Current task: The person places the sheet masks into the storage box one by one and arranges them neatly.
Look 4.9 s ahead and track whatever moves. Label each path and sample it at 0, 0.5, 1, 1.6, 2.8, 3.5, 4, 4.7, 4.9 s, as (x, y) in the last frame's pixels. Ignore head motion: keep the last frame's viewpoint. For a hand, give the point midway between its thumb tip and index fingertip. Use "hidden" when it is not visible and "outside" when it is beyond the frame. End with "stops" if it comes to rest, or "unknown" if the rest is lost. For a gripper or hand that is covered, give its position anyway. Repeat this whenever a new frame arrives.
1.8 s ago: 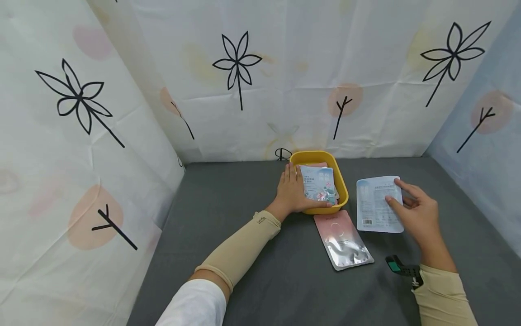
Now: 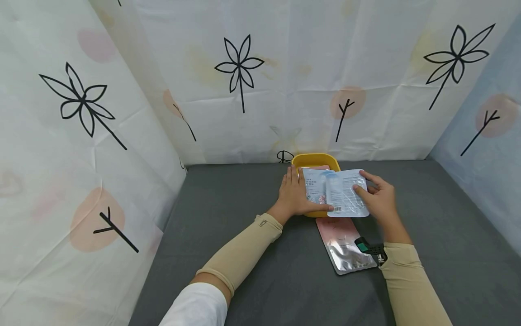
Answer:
pale blue sheet mask packet: (347, 194) (340, 193) (337, 189) (323, 189) stops
right hand: (358, 178) (350, 178) (349, 175) (345, 180) (358, 220) (344, 226) (343, 228) stops

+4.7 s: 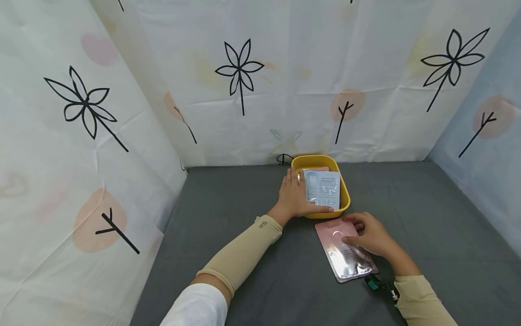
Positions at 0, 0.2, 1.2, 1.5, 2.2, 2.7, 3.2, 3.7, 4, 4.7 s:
pink and silver sheet mask packet: (345, 249) (346, 250) (346, 253) (347, 253) (348, 254) (350, 252) (362, 240) (375, 230) (377, 219) (370, 208)
right hand: (342, 232) (343, 231) (345, 234) (345, 234) (346, 234) (348, 230) (361, 216) (377, 207) (384, 197) (382, 187)

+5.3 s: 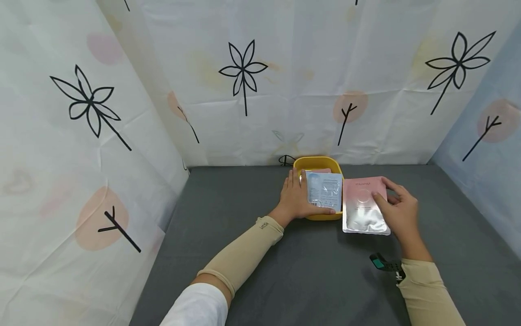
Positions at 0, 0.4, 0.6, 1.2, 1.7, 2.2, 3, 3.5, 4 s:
pink and silver sheet mask packet: (366, 206) (361, 201) (358, 198) (353, 193) (349, 191) (330, 190) (325, 189) stops
right hand: (379, 185) (374, 181) (373, 179) (365, 176) (362, 174) (352, 179) (339, 184) (339, 177) (336, 179)

